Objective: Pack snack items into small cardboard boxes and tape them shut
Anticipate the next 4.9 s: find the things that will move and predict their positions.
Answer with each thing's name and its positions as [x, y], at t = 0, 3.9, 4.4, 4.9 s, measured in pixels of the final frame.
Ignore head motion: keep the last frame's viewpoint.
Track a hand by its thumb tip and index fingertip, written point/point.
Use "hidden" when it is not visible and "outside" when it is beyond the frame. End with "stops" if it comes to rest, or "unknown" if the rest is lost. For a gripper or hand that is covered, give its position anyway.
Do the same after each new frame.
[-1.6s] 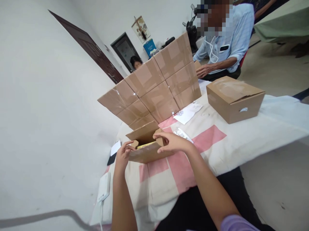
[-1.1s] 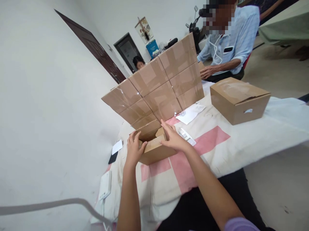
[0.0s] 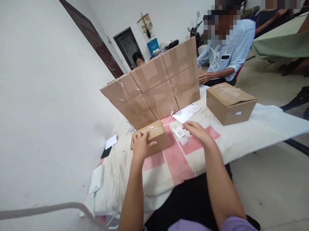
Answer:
long narrow cardboard box: [153, 138] [142, 129] stops
left hand: [154, 140]/[149, 132] [112, 143]/[105, 142] unknown

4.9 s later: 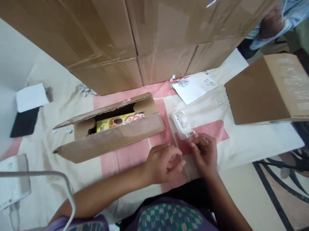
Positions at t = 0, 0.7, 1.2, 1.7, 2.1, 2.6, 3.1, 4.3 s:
long narrow cardboard box: [115, 128] [115, 128] [109, 123] [111, 122] [112, 121] [114, 121] stops
strip of clear tape: hidden hidden [137, 127] [135, 129] [136, 131] [135, 126] [134, 126] [129, 127]
left hand: [183, 163]/[181, 158] [175, 169]/[176, 168] [105, 124]/[101, 136] [107, 121]/[101, 123] [114, 123]/[114, 100] [111, 111]/[116, 103] [110, 109]/[116, 103] [111, 109]/[116, 104]

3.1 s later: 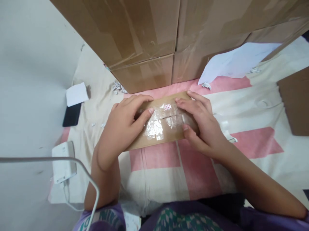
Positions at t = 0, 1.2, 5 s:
right hand: [182, 127]/[175, 106] [190, 126]/[184, 124] unknown

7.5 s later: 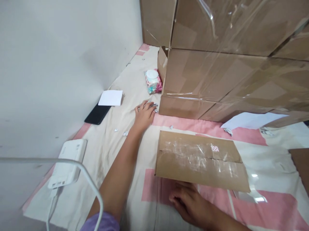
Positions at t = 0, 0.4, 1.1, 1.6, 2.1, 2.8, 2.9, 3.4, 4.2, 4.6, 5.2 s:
crumpled white sticker sheet: [154, 107] [153, 107] [154, 102] [151, 100] [149, 103] [149, 103] [148, 102] [149, 103] [152, 103] stops
left hand: [154, 111]/[157, 108] [152, 110]/[154, 108] [150, 99]/[152, 100] [143, 97]/[145, 95] [145, 100]/[146, 101] [146, 99]/[144, 99] [145, 99]/[143, 97] [148, 100]/[144, 99] [153, 104]/[151, 96] [153, 105]/[153, 97] [152, 106]/[152, 98]
right hand: [174, 197]/[173, 201] [174, 198]/[173, 203] [165, 120]/[162, 105] [159, 104]/[160, 112] [152, 104]/[156, 113] [154, 104]/[151, 101] [152, 108]/[151, 107] [153, 107]/[151, 108] [157, 101]/[155, 106] [159, 101]/[160, 107] [159, 101]/[160, 106]

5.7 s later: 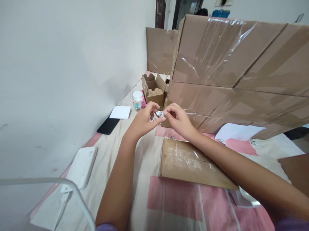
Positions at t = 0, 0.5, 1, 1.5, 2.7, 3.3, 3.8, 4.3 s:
crumpled white sticker sheet: [159, 116] [161, 117] [148, 114] [159, 118] [157, 119] [141, 115] [153, 121] [152, 121]
small white sticker: hidden hidden hidden hidden hidden [167, 111] [167, 110] [171, 102]
left hand: [164, 118]/[159, 110] [161, 118]/[160, 111] [146, 114]/[144, 106] [160, 120]/[157, 111] [156, 120]/[156, 112] [140, 115]/[138, 110] [152, 121]/[153, 121] [148, 122]/[148, 120]
right hand: [164, 112]/[165, 116] [164, 115]/[164, 119] [170, 110]/[167, 111] [164, 117]/[160, 120] [165, 118]/[161, 121] [170, 110]/[171, 113] [168, 107]/[170, 111] [174, 102]/[176, 103]

